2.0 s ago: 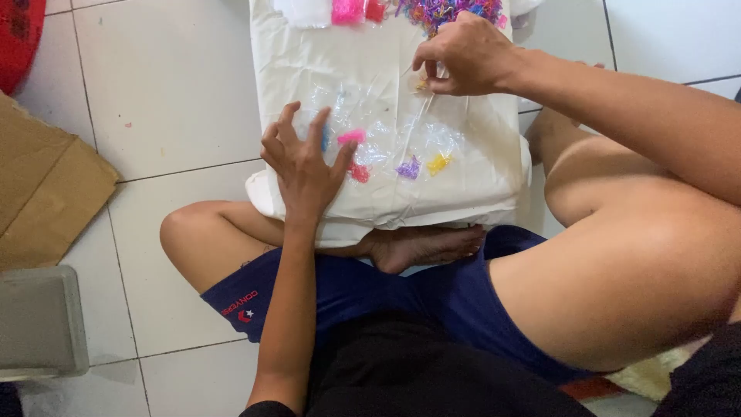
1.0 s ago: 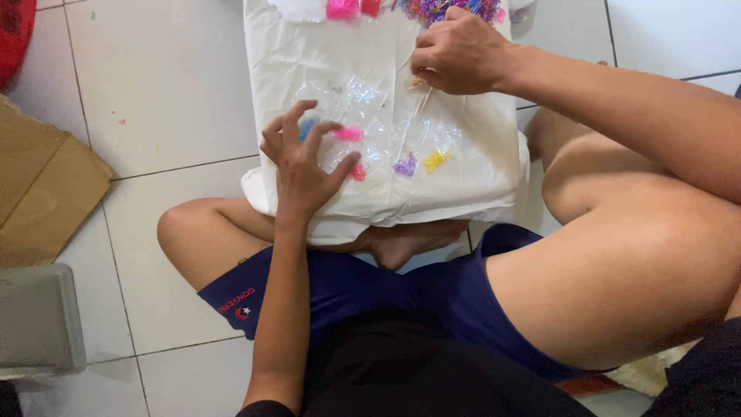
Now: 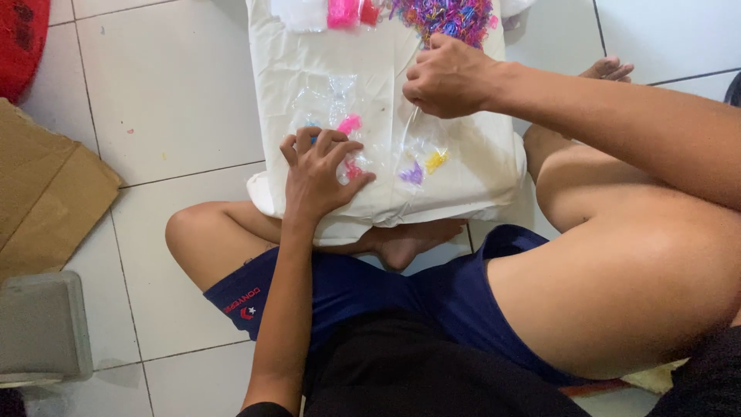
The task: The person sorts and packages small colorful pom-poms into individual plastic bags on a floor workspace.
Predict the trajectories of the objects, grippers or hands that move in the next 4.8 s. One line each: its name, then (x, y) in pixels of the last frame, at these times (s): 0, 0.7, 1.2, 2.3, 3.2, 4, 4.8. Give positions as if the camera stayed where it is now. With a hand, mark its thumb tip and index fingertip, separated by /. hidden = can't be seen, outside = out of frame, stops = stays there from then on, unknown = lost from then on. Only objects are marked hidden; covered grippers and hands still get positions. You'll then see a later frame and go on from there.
small clear bag of red pieces: (352, 168) (327, 158) (335, 161) (345, 165) (332, 155) (342, 158) (342, 156)
left hand: (373, 176)/(359, 152) (347, 156)/(336, 137) (346, 151)/(334, 132) (353, 160)/(340, 140) (347, 157)/(336, 142) (352, 161)/(345, 133) (353, 158)/(346, 132)
right hand: (413, 89)/(429, 94) (415, 95)/(421, 103) (372, 121)/(375, 121) (345, 113)/(354, 133) (412, 39)/(397, 45) (446, 53)/(444, 54) (434, 56)/(426, 51)

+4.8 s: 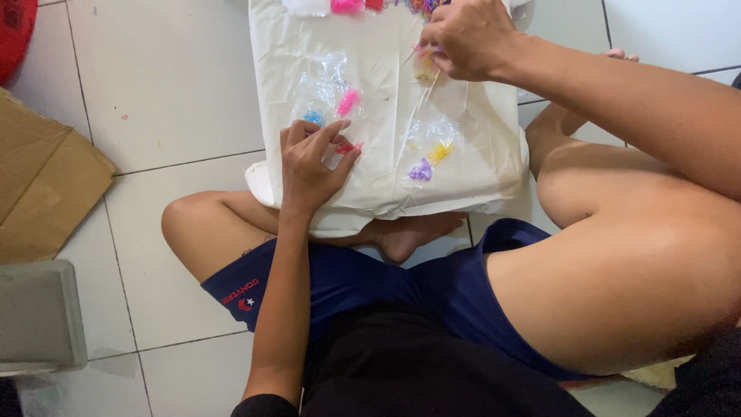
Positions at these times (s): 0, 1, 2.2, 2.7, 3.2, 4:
small clear bag of red pieces: (344, 147) (354, 156) hidden (366, 151) stops
small clear bag of yellow pieces: (440, 147) (440, 147) (440, 147) (445, 122) (441, 113) (441, 123)
left hand: (355, 150)/(349, 122) (362, 159)/(359, 132) (415, 168)/(412, 138) (452, 122)/(445, 85) (447, 113)/(435, 89) (445, 112)/(432, 88)
right hand: (438, 46)/(431, 40) (433, 64)/(429, 59) (488, 93)/(488, 105) (464, 100)/(459, 100) (465, 84)/(464, 84) (450, 68)/(450, 65)

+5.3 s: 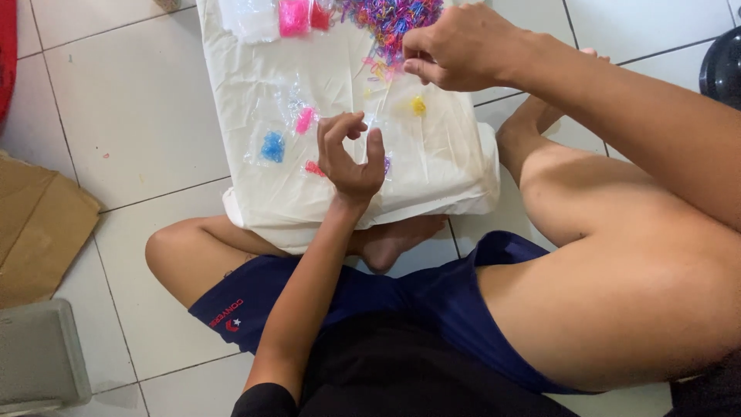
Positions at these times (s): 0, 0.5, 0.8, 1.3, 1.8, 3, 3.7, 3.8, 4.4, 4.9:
small clear bag of yellow pieces: (412, 109) (326, 149) (328, 164) (331, 170) (339, 173) stops
left hand: (372, 128)/(359, 117) (323, 140)/(301, 122) (325, 154)/(302, 138) (333, 156)/(310, 137) (341, 161)/(315, 138) (341, 165)/(319, 144) stops
right hand: (412, 64)/(423, 59) (376, 58)/(372, 55) (406, 70)/(405, 69) (385, 69)/(400, 68) (371, 80)/(389, 86) (344, 126)/(350, 125) (398, 52)/(390, 53) (389, 67)/(391, 61) (401, 60)/(403, 56) (402, 60)/(410, 55)

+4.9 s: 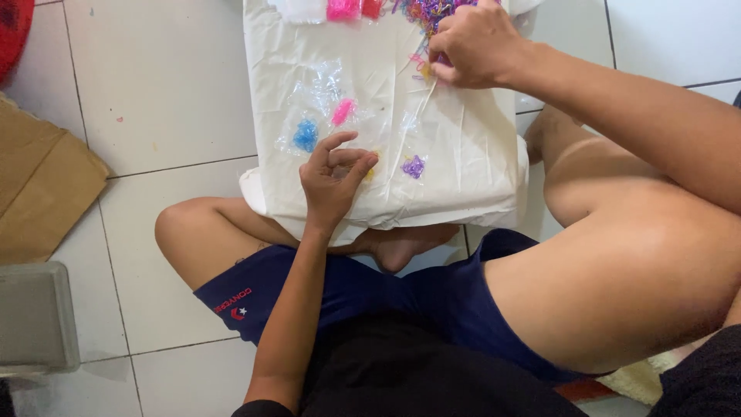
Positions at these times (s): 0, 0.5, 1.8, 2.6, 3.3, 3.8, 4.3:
pinch of tiny yellow bands: hidden hidden hidden hidden (428, 83) (375, 135) (382, 119)
right hand: (437, 60)/(446, 56) (443, 63)/(449, 69) (425, 67)/(438, 71) (425, 65)/(432, 73) (428, 66)/(445, 64) (386, 131)/(388, 127) (392, 117)/(395, 115)

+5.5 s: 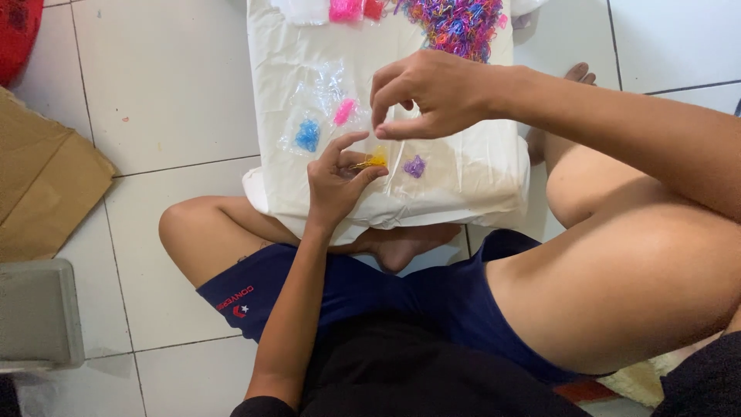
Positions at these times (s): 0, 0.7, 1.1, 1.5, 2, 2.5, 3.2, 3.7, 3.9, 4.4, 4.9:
small clear bag of yellow pieces: (374, 160) (363, 161) (366, 162) (368, 162) (387, 154) (398, 163) stops
left hand: (385, 171)/(365, 134) (388, 171)/(368, 138) (388, 169)/(375, 150) (388, 159)/(378, 162) (398, 163)/(378, 128) (346, 136)/(338, 114) (342, 136)/(321, 109) (343, 133)/(320, 106) (343, 133)/(321, 109) (344, 126)/(321, 108) (324, 80)/(316, 67)
right hand: (383, 132)/(392, 128) (383, 155)/(374, 153) (464, 63)/(450, 66) (438, 72)/(457, 71) (429, 85)/(432, 82) (429, 92)/(427, 88) (439, 83)/(439, 83) (433, 98)/(438, 103) (436, 101)/(435, 102) (433, 101)/(445, 102) (435, 102)/(446, 104)

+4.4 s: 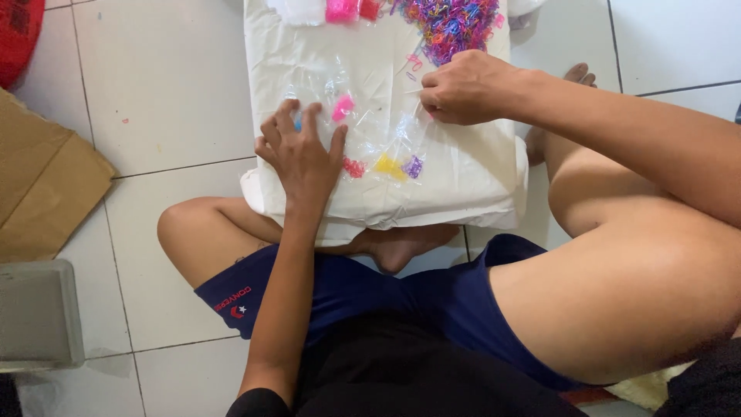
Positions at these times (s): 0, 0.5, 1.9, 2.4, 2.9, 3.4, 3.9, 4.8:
small clear bag of pink pieces: (342, 104) (337, 99) (391, 142) (400, 161) (391, 167) (394, 149) (381, 144) (315, 128)
tiny pink band: hidden hidden (390, 97) (396, 129) (401, 142) hidden hidden hidden
left hand: (342, 127)/(320, 108) (323, 81)/(314, 67) (379, 126)/(360, 99) (399, 155)/(377, 115) (403, 158)/(382, 119) (386, 154)/(375, 122) (384, 158)/(369, 120) (322, 132)/(312, 112)
right hand: (431, 102)/(443, 103) (433, 102)/(444, 105) (403, 89)/(413, 87) (410, 125)/(413, 120) (416, 135)/(414, 135) (408, 112)/(407, 103) (397, 105)/(405, 102) (415, 57)/(426, 55)

